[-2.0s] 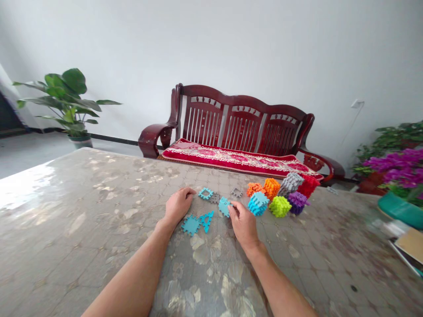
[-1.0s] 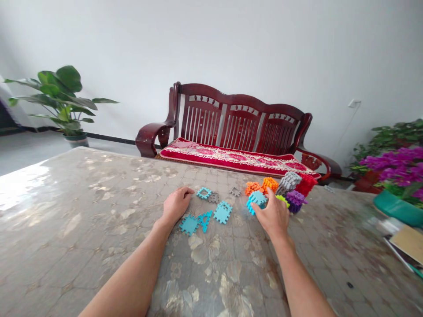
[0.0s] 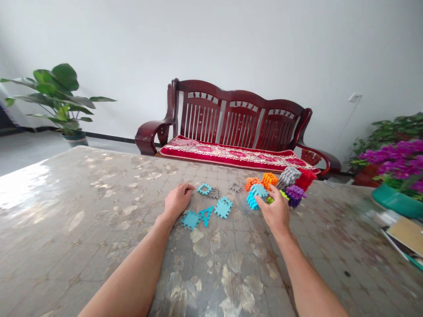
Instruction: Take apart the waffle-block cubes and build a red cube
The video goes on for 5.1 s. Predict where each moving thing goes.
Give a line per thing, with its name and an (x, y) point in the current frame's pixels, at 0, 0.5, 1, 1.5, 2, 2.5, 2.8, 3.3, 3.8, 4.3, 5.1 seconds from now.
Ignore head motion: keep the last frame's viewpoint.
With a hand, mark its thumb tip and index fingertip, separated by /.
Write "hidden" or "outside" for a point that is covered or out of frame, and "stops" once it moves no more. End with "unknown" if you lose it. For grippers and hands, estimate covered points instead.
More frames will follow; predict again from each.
teal solid waffle square: (260, 190) (265, 212) (263, 213) (259, 208) stops
teal solid waffle square: (223, 209) (223, 209) (223, 209) (223, 209) (223, 209) (222, 209) (226, 205) (224, 205) (217, 206) (212, 214) (212, 214)
right hand: (257, 194)/(268, 185) (264, 218)/(276, 205) (261, 218)/(270, 205) (258, 214)/(265, 201) (237, 219)/(237, 203) (226, 218)/(226, 200) (229, 212)/(232, 198) (226, 211)/(228, 196) (220, 215)/(220, 196) (227, 209)/(226, 197) (232, 215)/(232, 198)

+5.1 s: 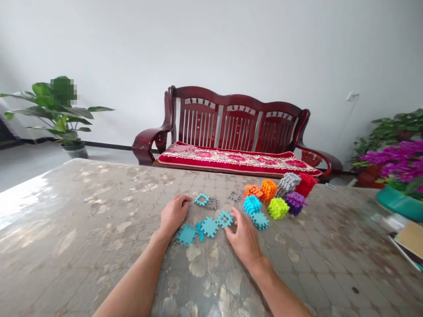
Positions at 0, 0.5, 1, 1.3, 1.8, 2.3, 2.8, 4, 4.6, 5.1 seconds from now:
teal solid waffle square: (210, 227) (210, 227) (210, 227) (210, 227) (210, 227) (210, 227) (210, 227) (210, 227) (215, 222) (263, 218)
teal hollow waffle square: (225, 219) (250, 214) (261, 217) (260, 218) (261, 218) (262, 219) (260, 222) (260, 222) (260, 222) hidden
right hand: (231, 227)/(231, 209) (253, 220)/(260, 204) (264, 222)/(273, 209) (263, 223)/(273, 209) (262, 223)/(272, 211) (262, 226)/(271, 209) (249, 227)/(252, 211) (220, 218)/(215, 206) (218, 231)/(218, 212) (263, 223)/(270, 210)

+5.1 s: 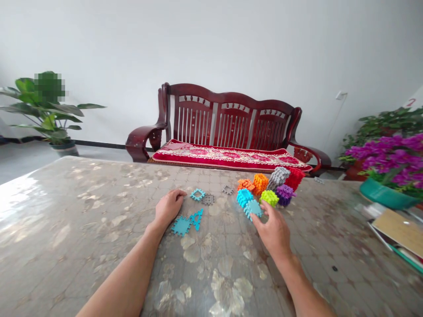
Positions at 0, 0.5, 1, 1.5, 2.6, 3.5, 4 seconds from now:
teal solid waffle square: (181, 226) (181, 226) (181, 226) (181, 226) (225, 214) (255, 207) hidden
right hand: (253, 212)/(260, 201) (255, 213)/(261, 201) (219, 229)/(214, 216) (178, 236)/(183, 227) (227, 220)/(226, 206) (256, 208)/(260, 196) (234, 208)/(231, 202)

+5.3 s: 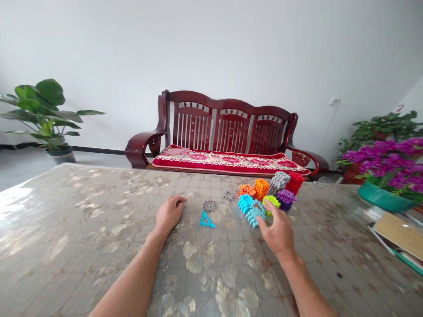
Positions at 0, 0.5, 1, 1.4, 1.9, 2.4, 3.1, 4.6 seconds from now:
blue waffle triangle: (206, 221) (206, 221) (206, 221) (206, 220) (205, 218) (221, 219) (225, 210) (246, 199)
right hand: (259, 215)/(264, 201) (262, 218)/(265, 204) (216, 232)/(210, 220) (217, 225)/(211, 226) (209, 224)/(207, 223) (231, 216)/(230, 208) (231, 215)/(230, 202) (228, 197)/(225, 193)

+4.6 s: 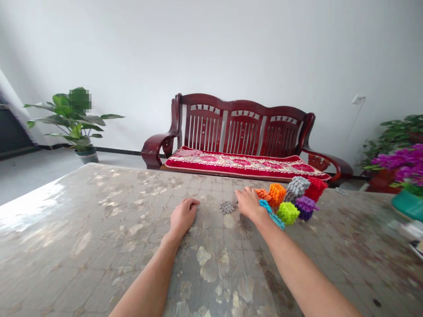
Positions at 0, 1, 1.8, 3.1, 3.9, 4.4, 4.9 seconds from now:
gray hollow waffle piece: hidden hidden (233, 206) (215, 210) (298, 216) (306, 227) hidden
gray waffle square: (227, 208) (227, 208) (227, 208) (213, 213) (299, 218) (308, 230) hidden
right hand: (242, 202)/(238, 197) (225, 204)/(221, 200) (234, 210)/(232, 201) (218, 217)/(219, 204) (297, 221)/(306, 206) (308, 233)/(312, 218) (299, 231)/(292, 229)

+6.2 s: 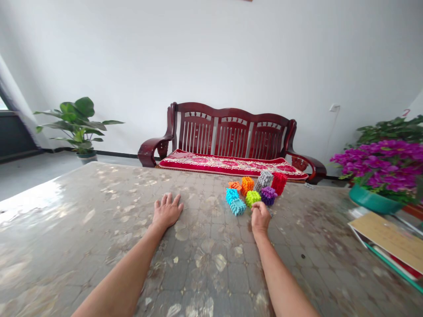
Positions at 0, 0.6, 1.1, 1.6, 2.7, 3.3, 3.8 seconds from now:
stack of teal waffle squares: (238, 206) (238, 206) (238, 206) (238, 206) (236, 208) (211, 203) (198, 201)
left hand: (181, 204)/(179, 195) (182, 204)/(179, 195) (182, 205)/(179, 196) (181, 205)/(179, 196) (182, 202)/(182, 195) (184, 199)/(188, 194) (194, 203)/(194, 188)
right hand: (256, 209)/(253, 207) (254, 208)/(252, 205) (254, 208)/(252, 205) (254, 206)/(253, 203) (233, 212)/(240, 197) (214, 208)/(210, 197) (208, 204)/(205, 191)

